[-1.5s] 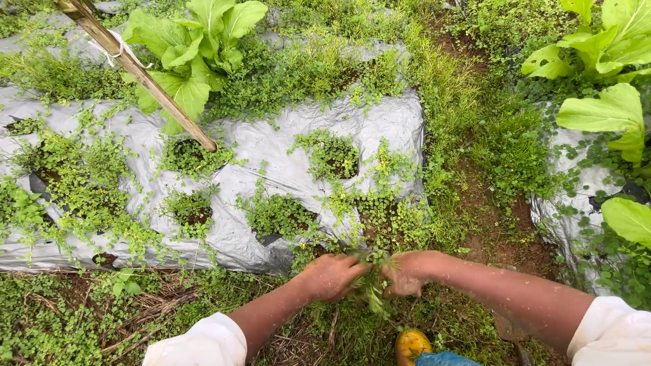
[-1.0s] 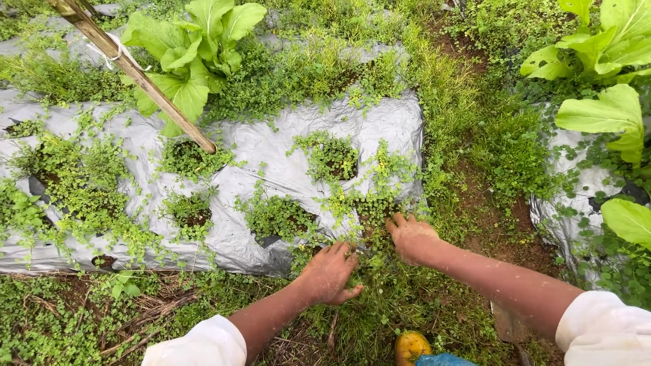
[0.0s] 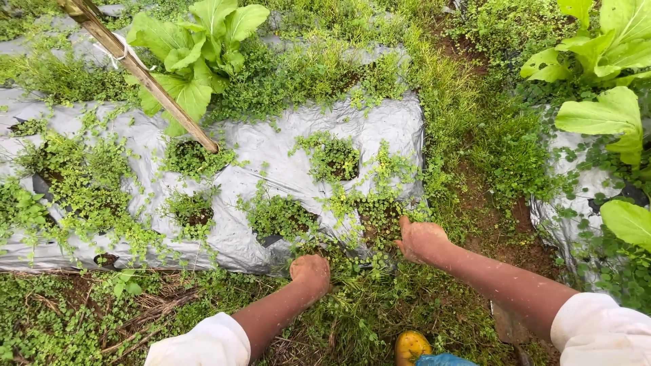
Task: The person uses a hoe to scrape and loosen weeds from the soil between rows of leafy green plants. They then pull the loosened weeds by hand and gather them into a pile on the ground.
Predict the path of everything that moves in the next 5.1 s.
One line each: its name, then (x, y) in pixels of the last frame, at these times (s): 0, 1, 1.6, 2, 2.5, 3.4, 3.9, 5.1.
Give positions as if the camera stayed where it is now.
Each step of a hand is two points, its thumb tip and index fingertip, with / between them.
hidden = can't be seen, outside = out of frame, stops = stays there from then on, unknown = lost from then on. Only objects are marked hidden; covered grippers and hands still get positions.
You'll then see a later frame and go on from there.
tuft of thin grassy weeds: hidden hidden hidden hidden (361, 304) (386, 325) (404, 345) hidden
left hand: (329, 285)/(311, 279) (338, 300)/(342, 280) (327, 289)/(322, 285) (331, 282)/(325, 285) (345, 302)/(336, 301) (373, 332)/(368, 320) (388, 353)/(376, 340) (342, 321)/(333, 317)
right hand: (396, 243)/(410, 227) (419, 239)/(417, 240) (383, 234)/(391, 207) (394, 236)/(397, 237) (389, 233)/(388, 201) (397, 234)/(394, 232) (393, 257)/(399, 227) (413, 224)/(400, 211)

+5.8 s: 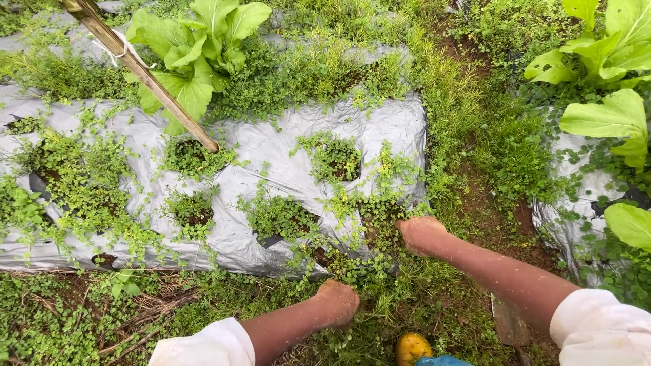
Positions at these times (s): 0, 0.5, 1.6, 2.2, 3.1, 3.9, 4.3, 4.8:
left hand: (341, 313)/(338, 309) (333, 303)/(338, 288) (326, 303)/(332, 279) (342, 293)/(341, 248) (342, 271)/(344, 266) (356, 271)/(354, 255) (340, 240)/(346, 231) (345, 232)/(343, 229)
right hand: (424, 234)/(405, 229) (396, 224)/(392, 196) (384, 246)/(390, 233) (388, 242)/(388, 232) (394, 241)/(383, 236) (397, 238)/(390, 230) (388, 212)/(378, 192) (389, 204)/(386, 200)

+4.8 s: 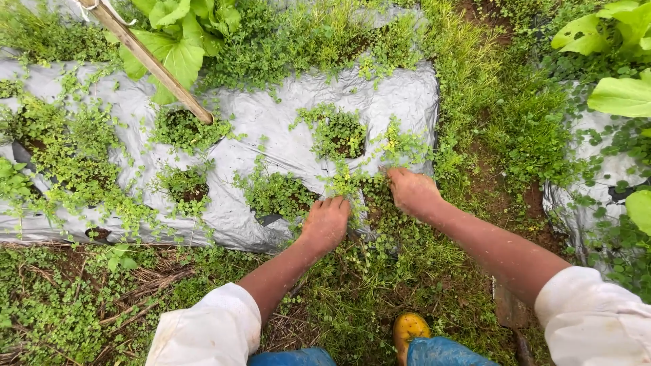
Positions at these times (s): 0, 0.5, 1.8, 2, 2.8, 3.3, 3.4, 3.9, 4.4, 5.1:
bunch of small-leaved weeds: hidden hidden hidden hidden hidden (372, 207) (372, 207) (372, 210) (373, 239) (389, 257)
left hand: (347, 212)/(345, 209) (345, 207)/(336, 185) (336, 195)/(333, 197) (336, 200)/(329, 207) (343, 202)/(337, 182) (343, 198)/(342, 201) (355, 215)/(353, 218) (346, 217)/(345, 217) (349, 240)/(360, 236) (372, 285)/(377, 274)
right hand: (394, 184)/(391, 180) (369, 195)/(372, 170) (392, 201)/(390, 207) (389, 194)/(388, 201) (383, 177)/(379, 181) (395, 207)/(391, 198) (399, 212)/(391, 205) (394, 214)/(393, 198) (400, 239)/(396, 238) (405, 213)/(406, 210)

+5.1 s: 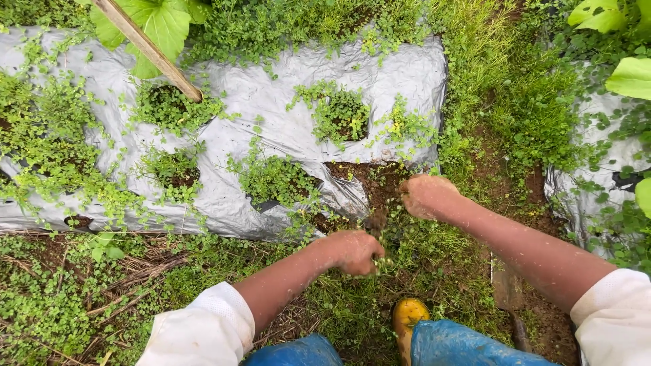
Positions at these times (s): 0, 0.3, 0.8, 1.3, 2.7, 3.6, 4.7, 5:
left hand: (375, 272)/(380, 261) (384, 278)/(376, 270) (351, 261)/(336, 259) (357, 249)/(350, 232) (343, 257)/(338, 255) (341, 255)/(334, 254) (343, 256)/(334, 254) (350, 259)/(341, 253)
right hand: (408, 198)/(408, 194) (397, 221)/(398, 194) (406, 213)/(403, 204) (418, 210)/(420, 198) (413, 198)/(428, 201) (431, 212)/(425, 197) (412, 233)/(431, 222) (437, 241)/(438, 241)

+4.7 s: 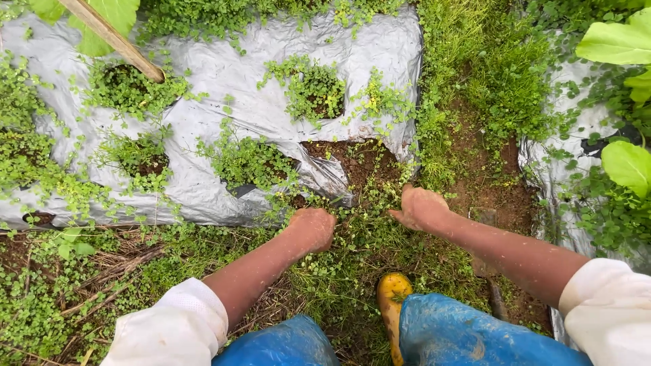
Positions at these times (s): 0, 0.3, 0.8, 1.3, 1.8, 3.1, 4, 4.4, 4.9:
left hand: (324, 236)/(315, 236) (331, 239)/(322, 235) (327, 238)/(323, 229) (326, 239)/(323, 228) (326, 237)/(321, 228) (327, 228)/(321, 210) (328, 250)/(316, 217) (315, 234)/(308, 224) (328, 243)/(313, 235)
right hand: (391, 210)/(409, 198) (415, 216)/(417, 216) (429, 180)/(427, 152) (434, 172)/(434, 156) (451, 175)/(452, 157) (430, 178)/(446, 188) (437, 198)/(439, 204) (433, 208)/(435, 209) (405, 227)/(418, 229)

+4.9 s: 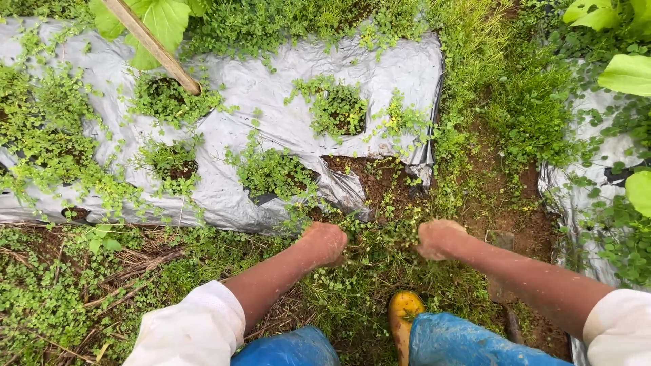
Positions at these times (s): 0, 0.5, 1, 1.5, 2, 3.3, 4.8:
bunch of small-leaved weeds: (395, 240) (377, 236) (381, 248) (374, 256) (387, 278) (315, 293) (315, 293)
left hand: (342, 258)/(327, 248) (350, 262)/(353, 249) (373, 255)/(372, 223) (347, 257)/(340, 254) (332, 270)/(324, 263) (319, 270)/(328, 256) (265, 307)/(252, 295)
right hand: (420, 247)/(432, 250) (391, 235)/(385, 202) (399, 256)/(405, 256) (394, 256)/(381, 236) (442, 281)/(449, 273) (351, 269)/(354, 232) (322, 228)/(308, 212)

